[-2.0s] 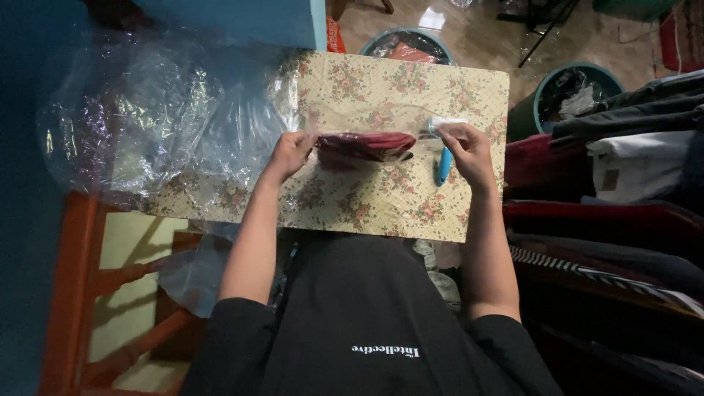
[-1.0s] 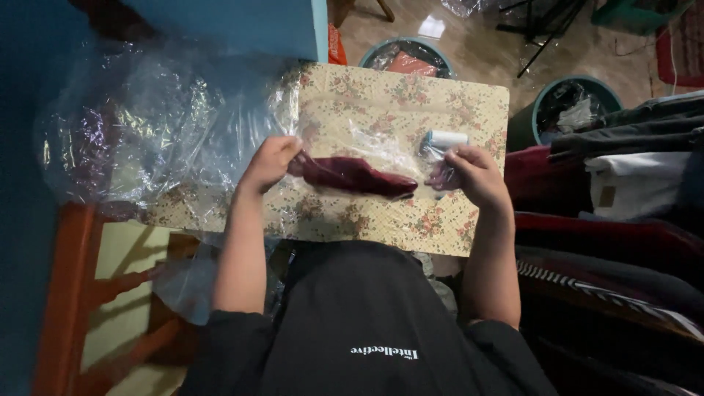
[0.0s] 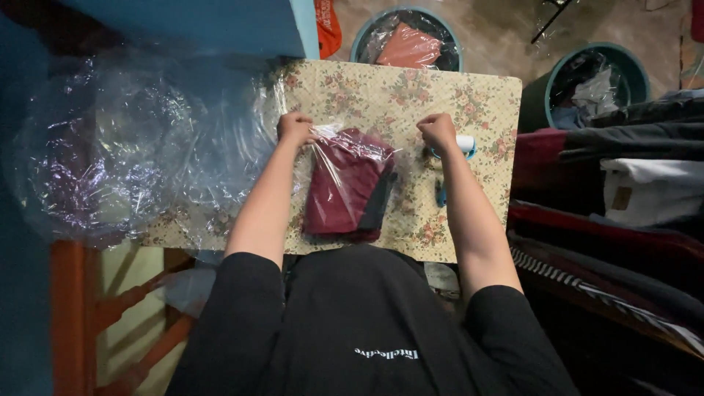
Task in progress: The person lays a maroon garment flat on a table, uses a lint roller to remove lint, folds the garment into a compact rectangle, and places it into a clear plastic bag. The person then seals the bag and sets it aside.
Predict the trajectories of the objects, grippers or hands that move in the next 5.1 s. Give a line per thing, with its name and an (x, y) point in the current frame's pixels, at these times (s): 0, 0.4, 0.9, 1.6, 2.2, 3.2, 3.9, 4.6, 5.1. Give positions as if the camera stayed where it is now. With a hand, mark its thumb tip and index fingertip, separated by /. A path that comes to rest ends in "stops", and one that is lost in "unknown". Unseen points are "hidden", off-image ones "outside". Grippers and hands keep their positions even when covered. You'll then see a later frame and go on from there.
maroon garment in clear plastic bag: (350, 185) (348, 184) (349, 185) (347, 188) (345, 187) (356, 134) (371, 163) (372, 195) (370, 202)
left hand: (308, 125)/(313, 120) (302, 127)/(306, 116) (305, 130)/(300, 133) (324, 153)/(329, 142) (336, 167)/(329, 141) (395, 188)/(408, 182) (337, 181)/(320, 155) (339, 168)/(335, 162) (335, 172)/(334, 171)
right hand: (422, 124)/(418, 121) (424, 120)/(414, 129) (416, 149)/(418, 142) (384, 160)/(394, 169) (381, 169)/(381, 147) (417, 119)/(389, 121) (389, 171)/(399, 161) (405, 186)/(405, 171) (403, 192)/(404, 184)

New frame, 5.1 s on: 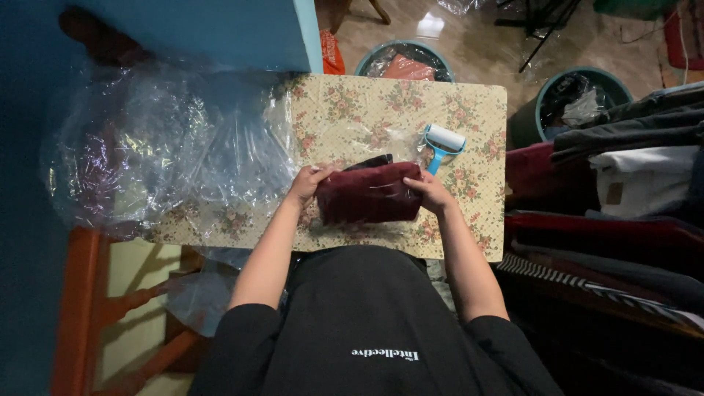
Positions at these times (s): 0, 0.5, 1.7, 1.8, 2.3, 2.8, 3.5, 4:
maroon garment in clear plastic bag: (368, 192) (365, 201) (363, 204) (363, 204) (363, 206) (363, 209) (365, 211) (365, 205)
left hand: (336, 166)/(336, 166) (331, 167)/(328, 168) (330, 169)/(335, 174) (329, 168)/(334, 174) (331, 169)/(332, 173) (322, 170)/(321, 172) (326, 189)/(331, 189) (334, 196)/(327, 185)
right hand: (399, 181)/(400, 174) (388, 167)/(391, 162) (397, 159)/(394, 161) (396, 160)/(396, 165) (393, 155)/(384, 152) (398, 162)/(400, 166) (403, 183)/(401, 168) (394, 194)/(393, 183)

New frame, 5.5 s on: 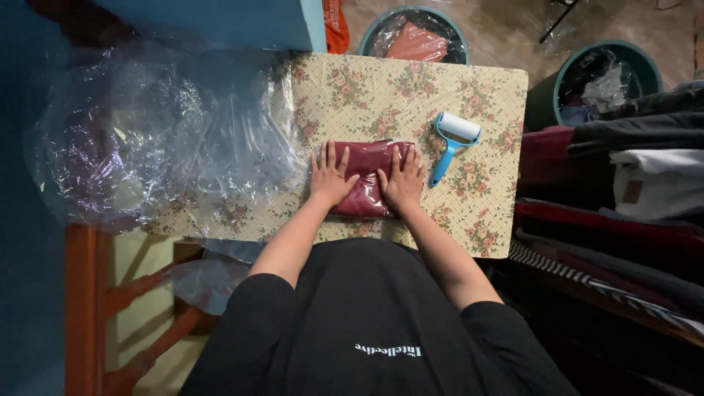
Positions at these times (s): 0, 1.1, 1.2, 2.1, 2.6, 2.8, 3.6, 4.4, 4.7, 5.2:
left hand: (359, 177)/(347, 148) (348, 195)/(340, 177) (355, 203)/(340, 184) (366, 192)/(356, 163) (365, 198)/(356, 166) (361, 189)/(355, 165) (346, 202)/(340, 169) (341, 189)/(325, 164) (347, 179)/(354, 152) (339, 176)/(319, 159)
right hand: (377, 170)/(396, 146) (402, 177)/(395, 168) (399, 180)/(396, 163) (364, 193)/(379, 165) (369, 197)/(388, 169) (380, 203)/(406, 181) (398, 166)/(401, 145) (389, 168)/(407, 143) (376, 174)/(403, 152) (389, 172)/(421, 157)

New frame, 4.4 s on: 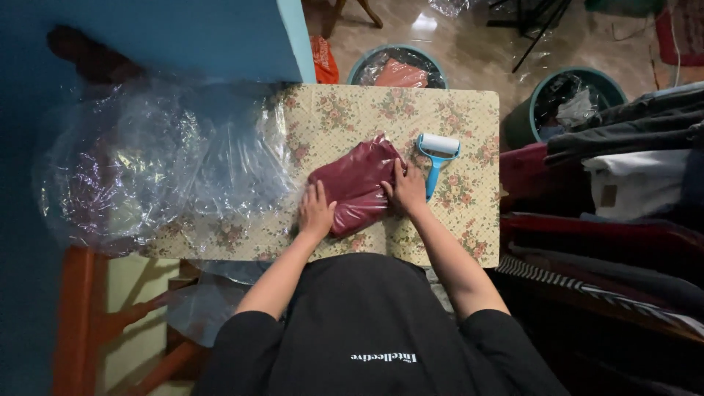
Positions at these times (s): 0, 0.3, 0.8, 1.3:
maroon garment in clear plastic bag: (356, 186) (357, 189) (360, 189) (364, 170)
left hand: (336, 203)/(320, 180) (341, 193)/(347, 166) (334, 192)/(315, 177) (339, 165)/(325, 154)
right hand: (381, 181)/(397, 158) (369, 188)/(393, 165) (381, 186)/(410, 170) (390, 159)/(392, 152)

